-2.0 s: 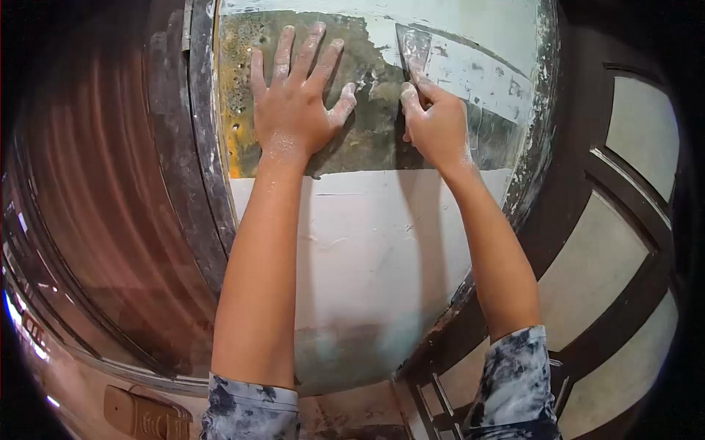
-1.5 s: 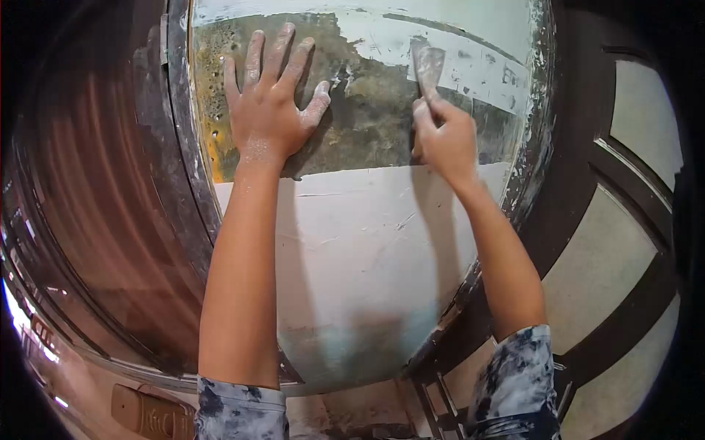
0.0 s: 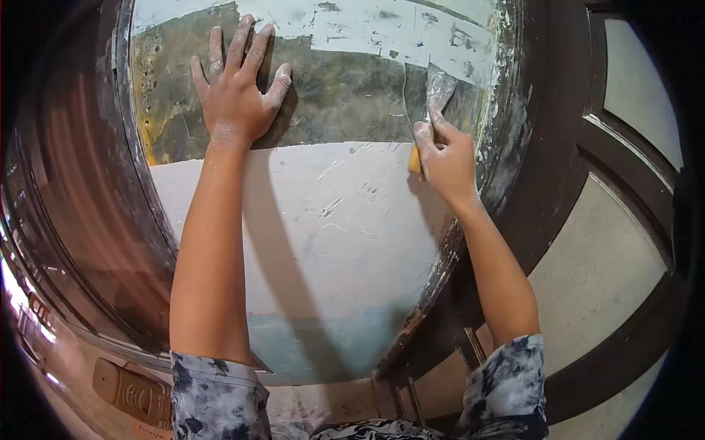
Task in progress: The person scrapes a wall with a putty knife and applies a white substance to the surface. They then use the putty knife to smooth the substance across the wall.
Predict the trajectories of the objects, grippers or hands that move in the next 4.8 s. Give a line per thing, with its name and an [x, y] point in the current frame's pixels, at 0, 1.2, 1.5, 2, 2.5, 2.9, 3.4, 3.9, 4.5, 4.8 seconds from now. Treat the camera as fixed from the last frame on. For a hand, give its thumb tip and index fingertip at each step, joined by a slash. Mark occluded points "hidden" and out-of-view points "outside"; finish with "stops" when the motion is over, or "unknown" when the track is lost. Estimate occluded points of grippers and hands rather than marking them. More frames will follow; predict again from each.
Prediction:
putty knife with yellow handle: [431, 112] [472, 80] [468, 78] [436, 87] [415, 84] [381, 92] [397, 58] [370, 73] [335, 89] [324, 85]
right hand: [420, 125]/[423, 110] [466, 87]/[469, 72] [460, 87]/[464, 75] [427, 101]/[425, 102] [402, 93]/[407, 98] [370, 99]/[378, 99] [372, 68]/[383, 61] [355, 79]/[366, 60] [321, 105]/[328, 69] [312, 98]/[324, 99]

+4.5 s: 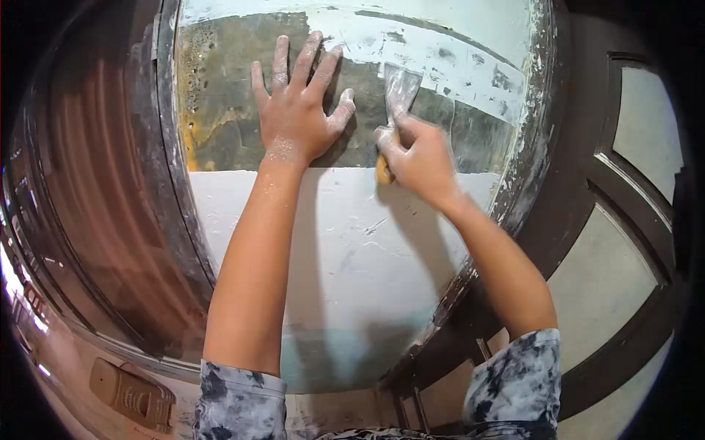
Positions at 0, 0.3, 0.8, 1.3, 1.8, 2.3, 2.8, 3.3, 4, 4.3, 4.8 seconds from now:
putty knife with yellow handle: [394, 118] [386, 114] [419, 78] [373, 90] [329, 100] [333, 69] [334, 64] [369, 97] [442, 94] [439, 115] [497, 113]
left hand: [344, 93]/[341, 49] [319, 93]/[323, 50] [302, 80]/[303, 37] [285, 78]/[285, 34] [246, 79]/[242, 36] [244, 80]/[240, 37] [244, 80]/[238, 39] [245, 82]/[241, 40] [245, 80]/[241, 38] [245, 81]/[239, 41] [336, 93]/[319, 46]
right hand: [382, 132]/[388, 97] [376, 125]/[383, 126] [399, 83]/[410, 78] [359, 103]/[366, 90] [313, 118]/[326, 104] [308, 88]/[322, 94] [311, 72]/[325, 69] [358, 101]/[370, 103] [428, 98]/[433, 93] [430, 127]/[438, 115] [485, 115]/[494, 96]

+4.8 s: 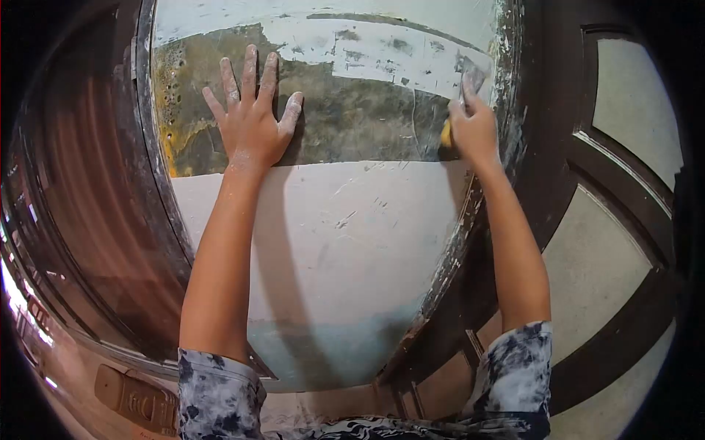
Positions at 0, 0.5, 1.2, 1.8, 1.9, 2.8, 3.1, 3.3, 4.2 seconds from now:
putty knife with yellow handle: [463, 99] [449, 125] [366, 139] [303, 140] [308, 133] [315, 116] [316, 115] [316, 111] [319, 121]
left hand: [295, 95]/[275, 53] [294, 96]/[276, 54] [390, 201]/[361, 117] [294, 185]/[308, 121] [298, 178]/[315, 114] [313, 147]/[319, 100] [313, 141]/[318, 97] [314, 137]/[319, 92] [318, 146]/[322, 99]
right hand: [450, 101]/[460, 82] [441, 127]/[441, 117] [369, 136]/[356, 124] [404, 54]/[401, 28] [412, 52]/[414, 19] [413, 56]/[416, 24] stops

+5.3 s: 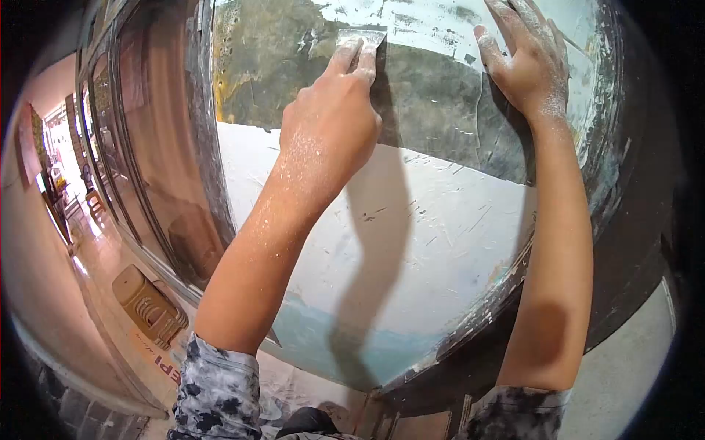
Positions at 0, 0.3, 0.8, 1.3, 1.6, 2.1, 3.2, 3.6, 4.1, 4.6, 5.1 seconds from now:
putty knife with yellow handle: [351, 73] [353, 73] [355, 78] [357, 79] [359, 76] [363, 82] [373, 87] [374, 86] [381, 84] [386, 78] [389, 88]
left hand: [350, 102]/[357, 53] [352, 109]/[359, 54] [354, 102]/[367, 54] [356, 108]/[365, 58] [355, 110]/[368, 63] [357, 113]/[370, 61] [370, 122]/[380, 61] [369, 116]/[384, 68] [379, 116]/[388, 57] [379, 110]/[392, 61] [384, 121]/[399, 71]

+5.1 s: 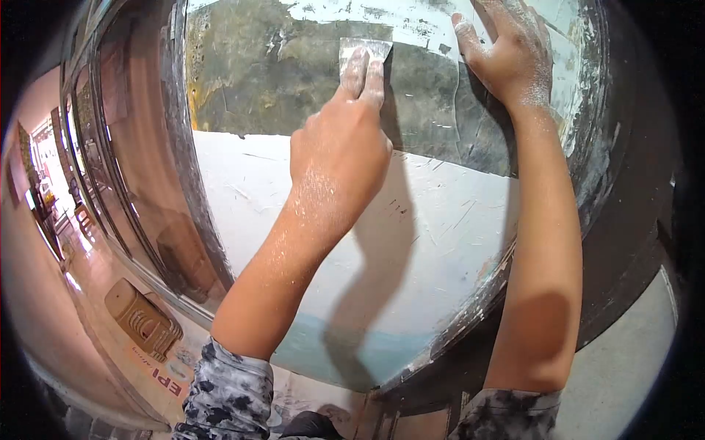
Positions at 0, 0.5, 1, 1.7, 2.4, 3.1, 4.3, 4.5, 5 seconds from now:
putty knife with yellow handle: [359, 85] [369, 77] [371, 75] [375, 78] [379, 81] [383, 85] [395, 78] [394, 86] [399, 83]
left hand: [356, 119]/[369, 66] [366, 116]/[377, 62] [369, 114]/[382, 60] [372, 115]/[383, 65] [377, 119]/[385, 57] [379, 124]/[390, 69] [393, 114]/[400, 57] [389, 131]/[400, 74] [393, 125]/[404, 69]

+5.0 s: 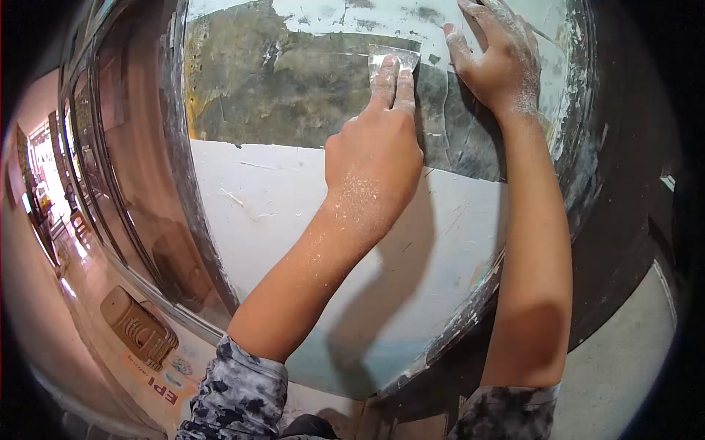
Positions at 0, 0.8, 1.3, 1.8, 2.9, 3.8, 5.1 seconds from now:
putty knife with yellow handle: [390, 93] [390, 98] [394, 91] [398, 84] [386, 70] [505, 98] [489, 84]
left hand: [385, 134]/[395, 79] [384, 142]/[397, 81] [390, 137]/[399, 78] [397, 128]/[402, 67] [384, 88]/[392, 28] [361, 53]/[363, 16] [329, 69]/[328, 26]
right hand: [458, 34]/[471, 9] [454, 31]/[470, 9] [452, 28]/outside [456, 42]/[469, 8] [468, 99]/[479, 54] [497, 122]/[508, 74] [481, 100]/[485, 106]

